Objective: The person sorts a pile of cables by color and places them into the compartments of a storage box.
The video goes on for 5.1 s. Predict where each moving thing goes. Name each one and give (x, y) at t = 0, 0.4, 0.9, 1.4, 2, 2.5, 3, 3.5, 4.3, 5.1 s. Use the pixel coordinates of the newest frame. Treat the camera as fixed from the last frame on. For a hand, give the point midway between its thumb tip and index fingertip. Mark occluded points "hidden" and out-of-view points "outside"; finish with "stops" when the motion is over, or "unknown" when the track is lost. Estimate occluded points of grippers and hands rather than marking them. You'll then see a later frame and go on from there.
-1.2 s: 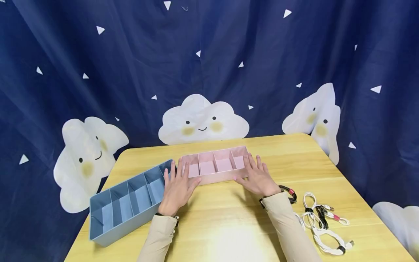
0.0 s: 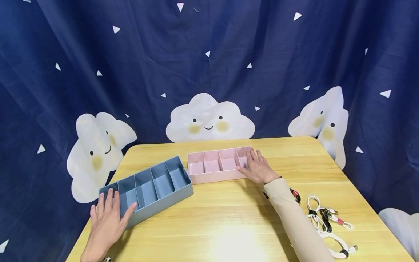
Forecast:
blue five-compartment storage box: (146, 193) (146, 193) (146, 193) (147, 190) (145, 191) (147, 189) (150, 187) (156, 185) (162, 180) (167, 176)
pink four-compartment storage box: (221, 165) (221, 165) (221, 165) (220, 165) (220, 166) (221, 166) (223, 166) (227, 166) (232, 167) (236, 167)
left hand: (123, 199) (117, 205) (117, 207) (113, 205) (108, 206) (110, 203) (113, 198) (118, 193) (126, 185) (132, 178)

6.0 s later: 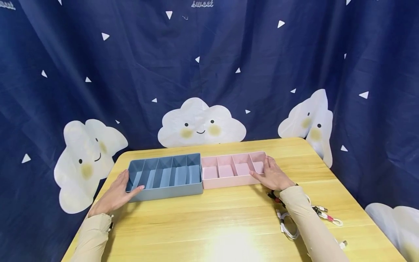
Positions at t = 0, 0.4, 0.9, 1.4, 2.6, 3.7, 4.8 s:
blue five-compartment storage box: (165, 177) (170, 176) (173, 175) hidden (184, 173) stops
pink four-compartment storage box: (234, 170) (239, 170) (242, 170) (245, 169) (254, 169) stops
left hand: (132, 179) (137, 177) (141, 176) unknown
right hand: (259, 164) (263, 164) (267, 165) (270, 164) (278, 165) stops

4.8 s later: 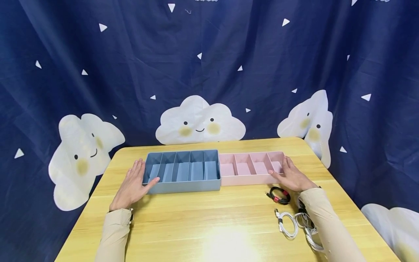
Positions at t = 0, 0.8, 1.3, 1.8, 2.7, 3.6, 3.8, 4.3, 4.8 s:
right hand: (278, 164) (278, 163) (278, 160) (278, 160) (278, 172) (283, 181) (282, 183) (289, 187) (294, 195)

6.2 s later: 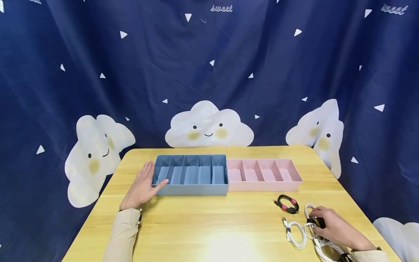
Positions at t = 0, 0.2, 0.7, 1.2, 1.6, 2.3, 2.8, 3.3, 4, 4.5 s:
white figure-eight cable with black strap: (310, 221) (310, 221) (310, 221) (309, 219) (308, 216) (304, 209) (297, 204) (292, 199) (285, 192) (281, 189)
right hand: (309, 224) (309, 225) (309, 226) (308, 224) (307, 221) (302, 214) (296, 209) (292, 203) (284, 195) (280, 192)

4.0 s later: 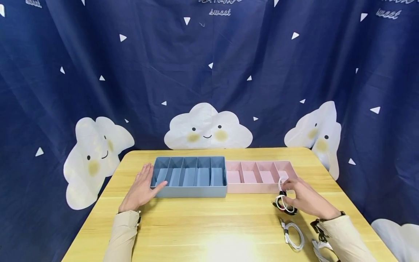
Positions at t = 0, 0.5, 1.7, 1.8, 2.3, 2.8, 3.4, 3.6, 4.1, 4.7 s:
white figure-eight cable with black strap: (283, 193) (279, 190) (267, 181) (266, 179) (261, 177) (257, 174) (251, 171) (249, 170) (244, 168) (236, 167)
right hand: (282, 196) (278, 193) (267, 185) (266, 184) (261, 182) (257, 179) (253, 177) (249, 174) (243, 171) (235, 170)

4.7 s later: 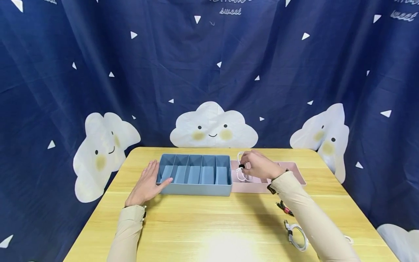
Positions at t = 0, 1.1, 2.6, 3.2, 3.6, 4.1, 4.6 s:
white figure-eight cable with black strap: (242, 167) (233, 168) (228, 169) stops
right hand: (241, 170) (233, 170) (230, 174) stops

